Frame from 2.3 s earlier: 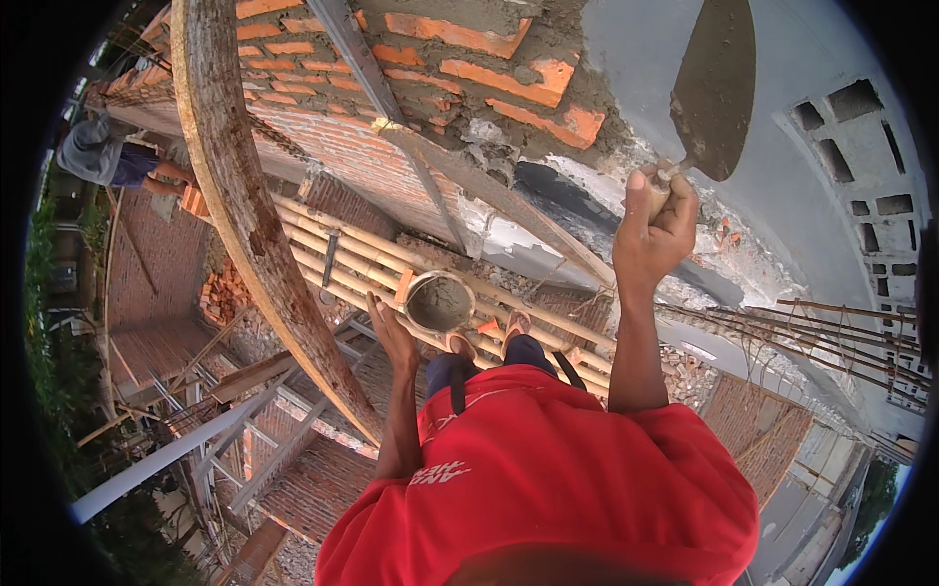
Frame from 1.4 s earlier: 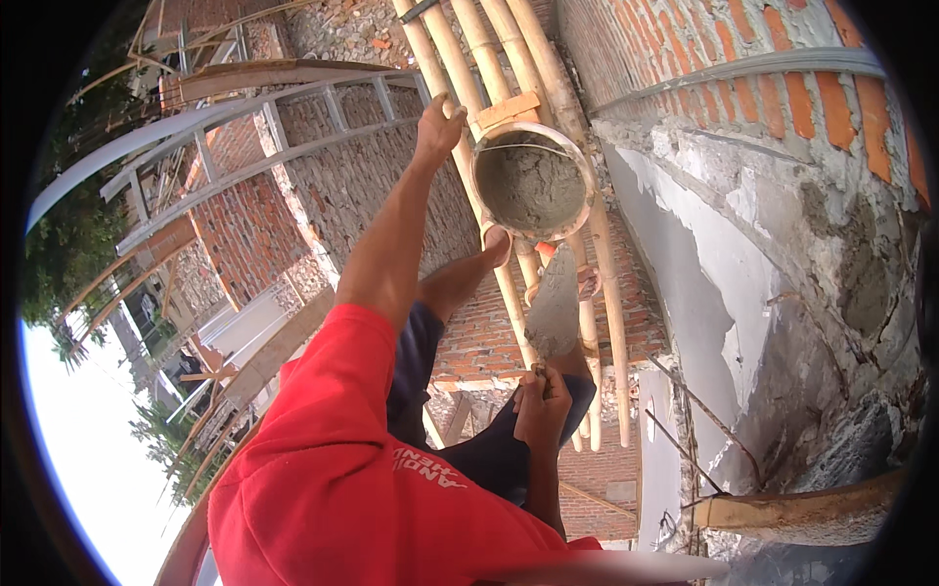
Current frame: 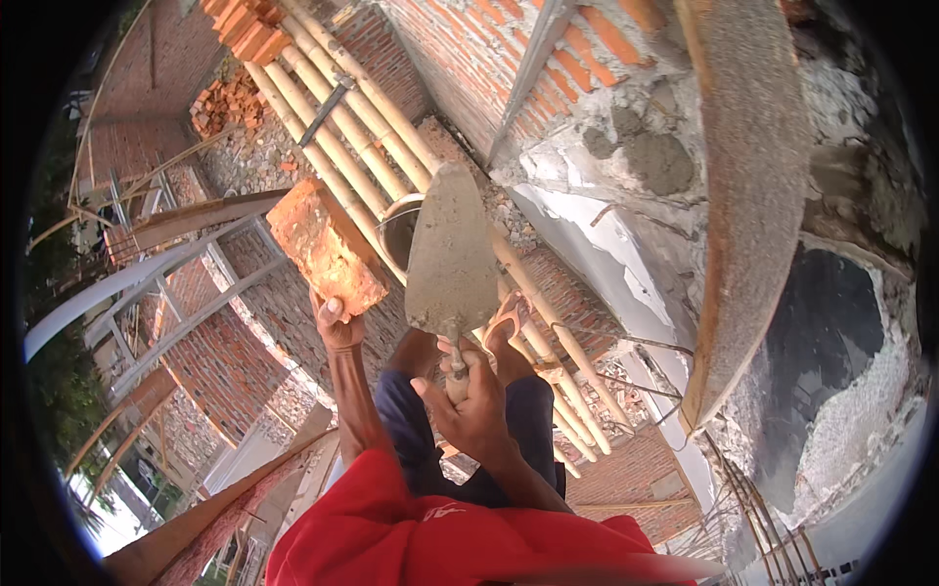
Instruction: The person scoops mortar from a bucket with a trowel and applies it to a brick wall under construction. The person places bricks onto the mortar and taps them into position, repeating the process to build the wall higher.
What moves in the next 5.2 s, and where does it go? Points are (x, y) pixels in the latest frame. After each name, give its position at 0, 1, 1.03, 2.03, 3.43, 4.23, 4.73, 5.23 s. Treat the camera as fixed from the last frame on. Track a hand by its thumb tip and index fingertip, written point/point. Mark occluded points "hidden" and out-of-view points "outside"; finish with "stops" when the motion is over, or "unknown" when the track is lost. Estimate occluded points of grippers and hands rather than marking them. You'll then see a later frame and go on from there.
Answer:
steel trowel with wooden handle: (450, 271) (888, 359) (884, 366) hidden hidden hidden hidden hidden
whole orange brick: (311, 231) (465, 556) (459, 567) hidden hidden hidden hidden hidden
broken orange brick piece: (337, 264) (893, 403) (892, 405) (885, 450) stops
left hand: (332, 303)/(324, 260) outside/(470, 453) outside/(463, 459) unknown
right hand: (418, 387)/(449, 359) (848, 431)/(884, 408) (850, 432)/(885, 410) unknown

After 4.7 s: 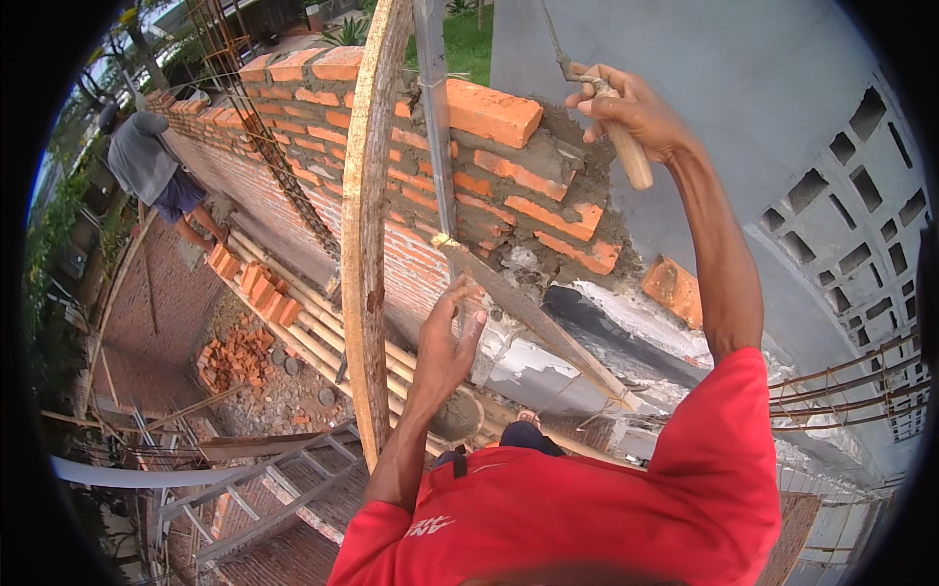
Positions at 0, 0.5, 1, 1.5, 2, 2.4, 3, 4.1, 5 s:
steel trowel with wooden handle: (560, 51) (631, 122) (634, 126) (629, 138) (637, 113) (539, 33) (470, 69) (504, 73) (465, 69)
left hand: (484, 314)/(473, 289) (528, 177)/(467, 141) (488, 149)/(450, 126) (493, 143)/(452, 124) (496, 145)/(458, 124) (501, 141)/(471, 119) (500, 142)/(469, 121) (498, 145)/(471, 129) (506, 142)/(480, 124)
right hand: (576, 105)/(571, 85) (674, 174)/(663, 177) (672, 184)/(656, 173) (670, 198)/(659, 182) (677, 186)/(666, 161) (596, 110)/(587, 99) (517, 87)/(512, 86) (575, 105)/(560, 94) (539, 86)/(529, 84)

